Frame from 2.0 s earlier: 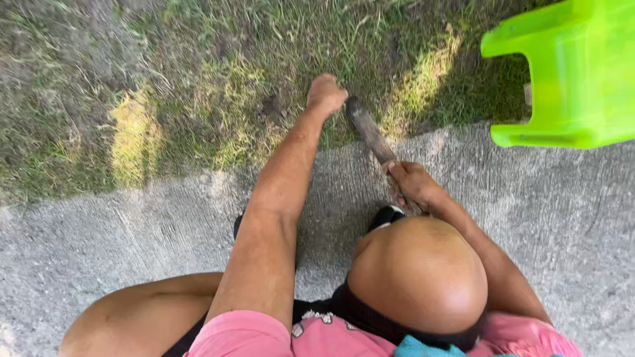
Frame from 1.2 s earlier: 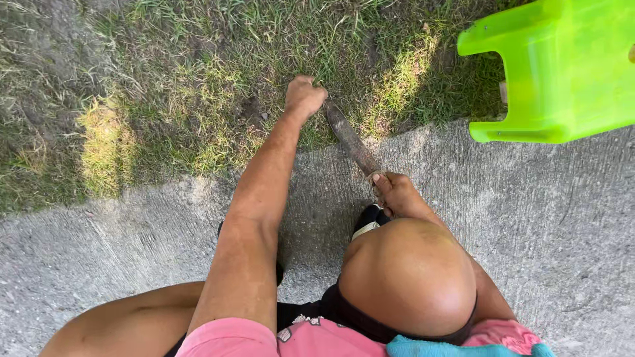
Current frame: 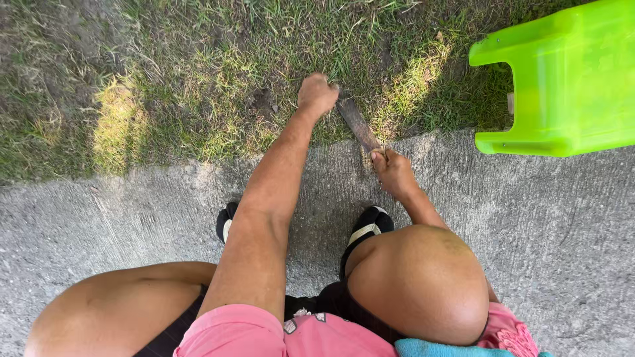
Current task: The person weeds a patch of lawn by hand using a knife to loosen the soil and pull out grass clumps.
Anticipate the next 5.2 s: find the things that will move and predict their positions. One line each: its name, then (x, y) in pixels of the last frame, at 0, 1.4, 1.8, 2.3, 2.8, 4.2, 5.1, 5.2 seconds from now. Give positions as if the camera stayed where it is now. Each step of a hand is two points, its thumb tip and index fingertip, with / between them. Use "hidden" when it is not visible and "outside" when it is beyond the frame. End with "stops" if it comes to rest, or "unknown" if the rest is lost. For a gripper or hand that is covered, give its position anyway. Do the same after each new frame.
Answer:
long knife with cord-wrapped handle: (368, 139) (386, 153) (376, 137) (387, 128) (432, 123) (460, 119) (363, 60) (294, 73)
small tuft of green grass: (331, 83) (279, 19) outside outside (412, 28) hidden hidden hidden
left hand: (336, 89)/(328, 85) (287, 38)/(286, 18) (281, 14)/(286, 11) (311, 15)/outside (399, 38)/(414, 28) outside (295, 39)/(301, 36) (193, 33)/(198, 31)
right hand: (374, 154)/(376, 162) (391, 174)/(391, 185) (382, 160)/(385, 175) (390, 153)/(386, 162) (427, 147)/(420, 159) (469, 156)/(475, 166) (357, 93)/(366, 108) (297, 96)/(306, 106)

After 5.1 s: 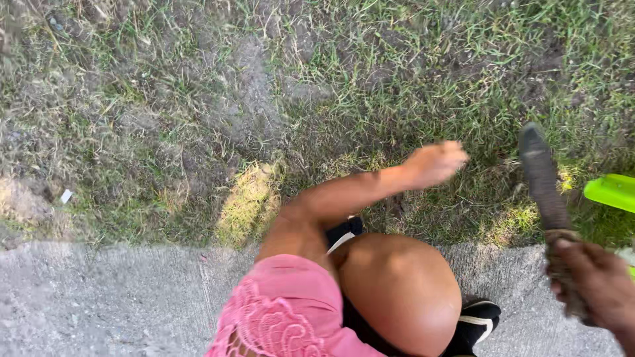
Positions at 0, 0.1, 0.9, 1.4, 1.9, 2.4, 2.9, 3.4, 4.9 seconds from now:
long knife with cord-wrapped handle: (555, 213) (478, 207) (364, 176) (346, 153) (345, 154) (346, 142) (337, 140) (347, 130) outside
small weed clump with dark soil: hidden hidden hidden (299, 85) (299, 85) (299, 85) (302, 73) (292, 76) (616, 199)
left hand: (458, 163)/(462, 161) (367, 147)/(371, 146) (259, 100)/(256, 94) (301, 80)/(298, 77) (301, 83)/(299, 80) (300, 85)/(298, 81) (304, 79)/(304, 65) (284, 87)/(280, 79) (592, 176)/(596, 157)
right hand: (557, 246)/(548, 250) (492, 235)/(483, 235) (371, 194)/(370, 200) (349, 164)/(351, 177) (351, 165)/(351, 176) (353, 155)/(355, 164) (341, 148)/(340, 162) (355, 141)/(366, 146) outside

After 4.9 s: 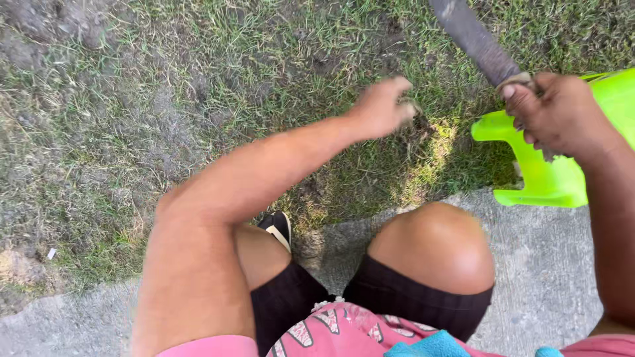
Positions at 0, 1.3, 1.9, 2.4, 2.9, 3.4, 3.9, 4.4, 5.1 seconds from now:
long knife with cord-wrapped handle: (499, 67) (389, 31) (379, 47) (392, 57) (356, 86) (356, 96) (348, 76) (337, 73) (344, 67)
leafy green grass clump: hidden hidden hidden hidden (373, 6) (363, 14) outside outside outside
left hand: (403, 111)/(403, 96) (238, 68)/(239, 66) (245, 49)/(246, 41) (245, 41)/(245, 37) (362, 14)/outside (363, 16)/(361, 10) (361, 12)/(361, 13) outside/(358, 0) (381, 10)/(379, 5)
right hand: (506, 95)/(517, 111) (408, 45)/(418, 49) (379, 63)/(384, 76) (381, 76)/(377, 86) (353, 96)/(358, 106) (350, 107)/(349, 119) (342, 84)/(338, 98) (333, 85)/(328, 94) (340, 77)/(335, 89)

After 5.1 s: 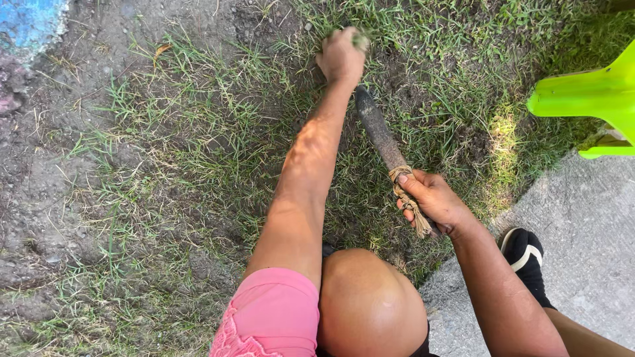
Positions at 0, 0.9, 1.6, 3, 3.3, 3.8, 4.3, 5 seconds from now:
long knife with cord-wrapped handle: (393, 159) (439, 95) (425, 144) (401, 97) (405, 94) (401, 143) (402, 142) (387, 153)
leafy green grass clump: (357, 40) (361, 32) (361, 32) (361, 32) (379, 28) (378, 15) (370, 12) (363, 95)
left hand: (362, 43)/(358, 39) (303, 58)/(302, 52) (355, 31)/(363, 4) (357, 25)/(360, 22) (371, 26)/(373, 25) (381, 35)/(378, 27) (378, 26)/(375, 30) (363, 95)/(373, 81)
right hand: (401, 176)/(394, 184) (430, 119)/(423, 122) (432, 164)/(423, 168) (404, 110)/(403, 118) (413, 110)/(416, 116) (405, 162)/(402, 174) (407, 159)/(404, 173) (389, 174)/(388, 184)

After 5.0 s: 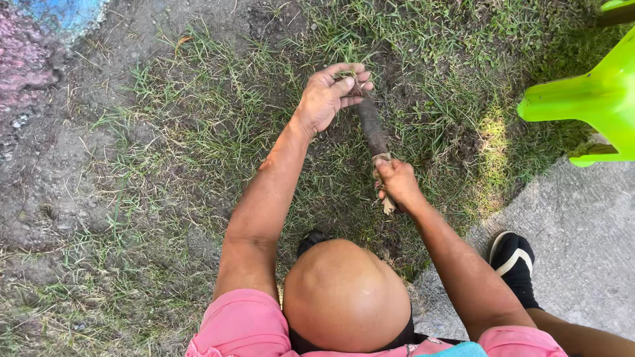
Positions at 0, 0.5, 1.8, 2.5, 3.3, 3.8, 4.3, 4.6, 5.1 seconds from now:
long knife with cord-wrapped handle: (376, 142) (359, 157) (287, 183) (283, 203) (278, 180) (294, 201) (290, 189) (227, 210) (203, 192)
bunch of grass with long roots: hidden hidden hidden (232, 159) (233, 152) (235, 167) (125, 242) (143, 211) (163, 162)
left hand: (352, 80)/(361, 68) (448, 162)/(463, 122) (206, 151)/(196, 144) (206, 176)/(197, 175) (237, 155)/(230, 152) (240, 167)/(234, 165) (135, 233)/(130, 231) (152, 199)/(145, 200) (167, 155)/(160, 152)
right hand: (377, 161)/(376, 172) (366, 190)/(366, 193) (302, 194)/(308, 202) (296, 213)/(303, 221) (286, 187)/(295, 189) (308, 211)/(324, 218) (301, 203)/(307, 209) (242, 220)/(247, 222) (213, 199)/(224, 204)

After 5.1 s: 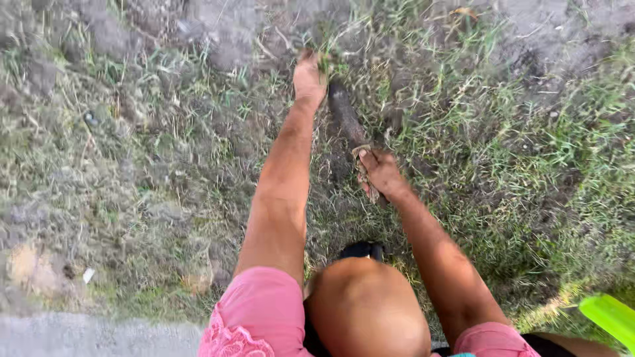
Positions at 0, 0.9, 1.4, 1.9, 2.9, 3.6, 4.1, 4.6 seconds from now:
long knife with cord-wrapped handle: (355, 136) (367, 165) (342, 128) (355, 122) (357, 117) (366, 112) (366, 161) (356, 178)
bunch of grass with long roots: (319, 61) (311, 47) (309, 59) (308, 44) (314, 29) (290, 51) (262, 113) (299, 142)
left hand: (329, 60)/(326, 52) (326, 55)/(321, 54) (323, 61)/(320, 61) (320, 55)/(320, 52) (320, 39)/(325, 37) (300, 51)/(305, 46) (262, 101)/(264, 97) (315, 141)/(308, 129)
right hand: (361, 151)/(357, 160) (374, 180)/(369, 185) (346, 131)/(344, 147) (357, 127)/(353, 140) (360, 137)/(357, 143) (371, 122)/(376, 133) (374, 191)/(375, 184) (368, 194)/(375, 191)

